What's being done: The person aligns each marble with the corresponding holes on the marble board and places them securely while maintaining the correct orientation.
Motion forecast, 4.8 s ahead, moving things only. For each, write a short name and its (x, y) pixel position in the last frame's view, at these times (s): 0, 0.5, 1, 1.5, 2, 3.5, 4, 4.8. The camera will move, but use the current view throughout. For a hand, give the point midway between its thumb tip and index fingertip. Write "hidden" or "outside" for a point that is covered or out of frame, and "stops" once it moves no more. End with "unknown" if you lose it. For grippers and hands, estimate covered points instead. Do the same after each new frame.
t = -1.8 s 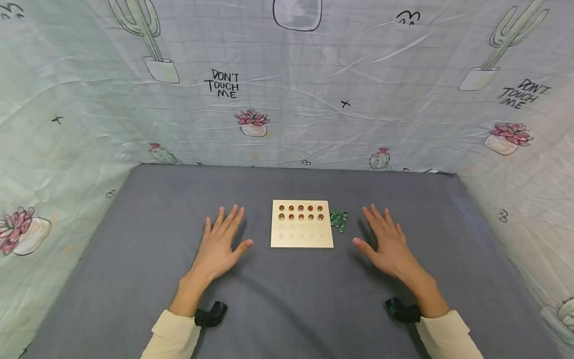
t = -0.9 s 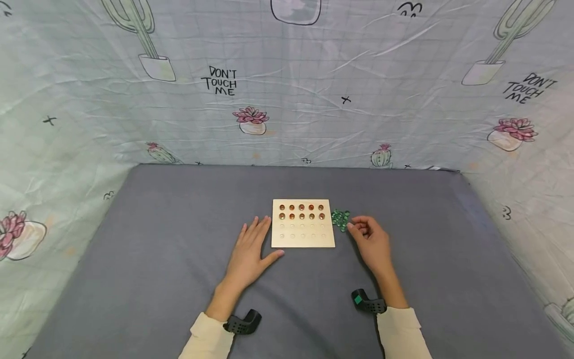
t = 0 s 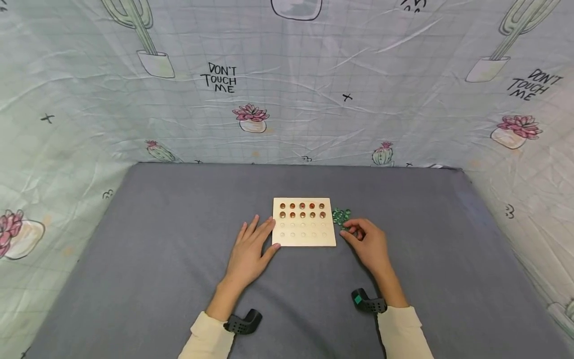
green glass marble: (343, 227) (343, 228) (343, 228) (323, 225) (299, 224) (283, 224) stops
right hand: (341, 230) (342, 230) (341, 230) (321, 227) (295, 225) (279, 225) (296, 221) (346, 218)

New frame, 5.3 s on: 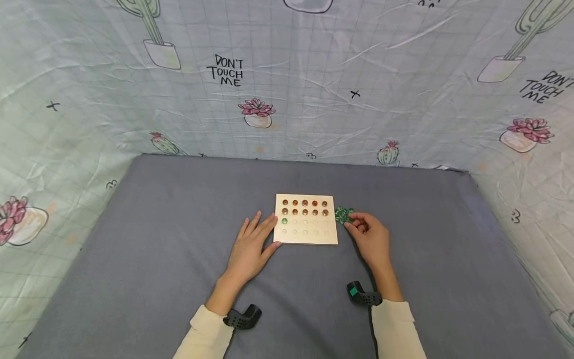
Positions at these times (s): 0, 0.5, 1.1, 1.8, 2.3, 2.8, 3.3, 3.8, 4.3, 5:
green glass marble: hidden (346, 221) (346, 221) (346, 222) (346, 221) (346, 219) (346, 218) (342, 215) (329, 212) (308, 214)
right hand: (346, 221) (345, 223) (344, 223) (344, 222) (344, 222) (344, 220) (344, 218) (340, 216) (327, 213) (304, 215)

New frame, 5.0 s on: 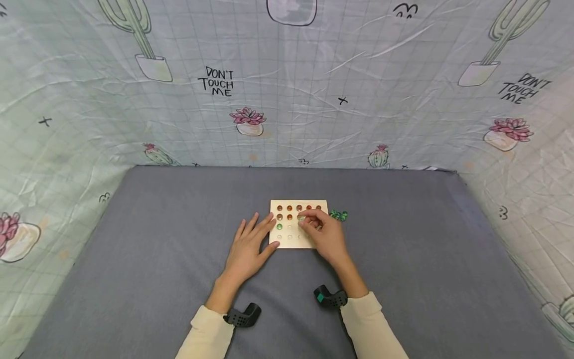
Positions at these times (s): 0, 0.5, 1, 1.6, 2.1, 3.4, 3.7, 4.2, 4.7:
green glass marble: (301, 218) (292, 221) (290, 224) stops
right hand: (297, 220) (289, 222) (287, 225) (287, 226) (287, 226) (287, 226) (292, 224) (313, 218) (334, 217)

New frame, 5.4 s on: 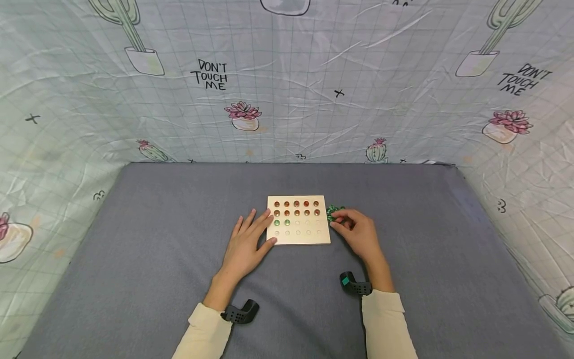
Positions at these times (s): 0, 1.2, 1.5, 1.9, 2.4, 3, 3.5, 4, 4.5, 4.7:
green glass marble: (331, 219) (331, 219) (331, 220) (331, 220) (330, 220) (330, 213) (323, 214) (313, 215) (307, 217) (304, 219)
right hand: (330, 221) (330, 222) (330, 222) (330, 222) (330, 221) (330, 215) (321, 215) (312, 216) (305, 218) (302, 220)

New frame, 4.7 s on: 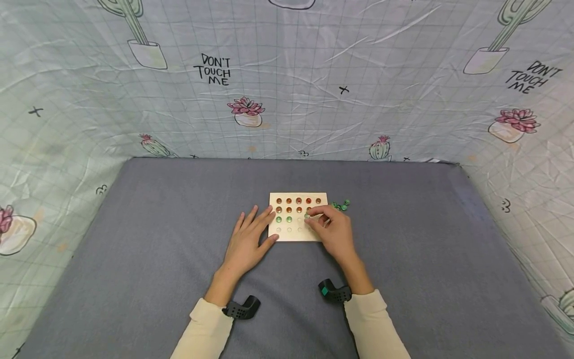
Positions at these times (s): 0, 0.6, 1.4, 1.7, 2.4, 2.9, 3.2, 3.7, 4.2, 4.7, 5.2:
right hand: (305, 217) (299, 221) (298, 221) (298, 222) (310, 216) (325, 211) (332, 210) (335, 212) (332, 216) stops

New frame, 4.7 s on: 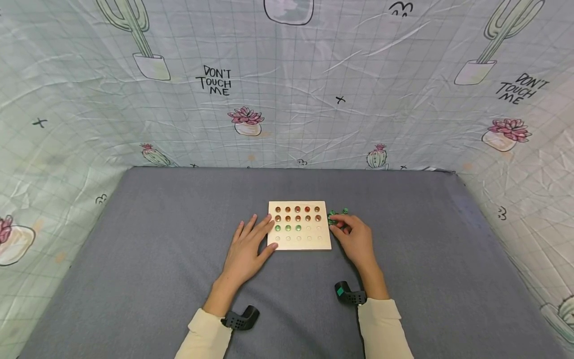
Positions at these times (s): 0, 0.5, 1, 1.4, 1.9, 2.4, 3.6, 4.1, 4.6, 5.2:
green glass marble: (330, 221) (331, 222) (330, 223) (330, 223) (331, 221) (330, 218) (317, 220) (310, 223) stops
right hand: (329, 224) (329, 224) (328, 224) (328, 225) (329, 224) (328, 220) (315, 220) (308, 223) stops

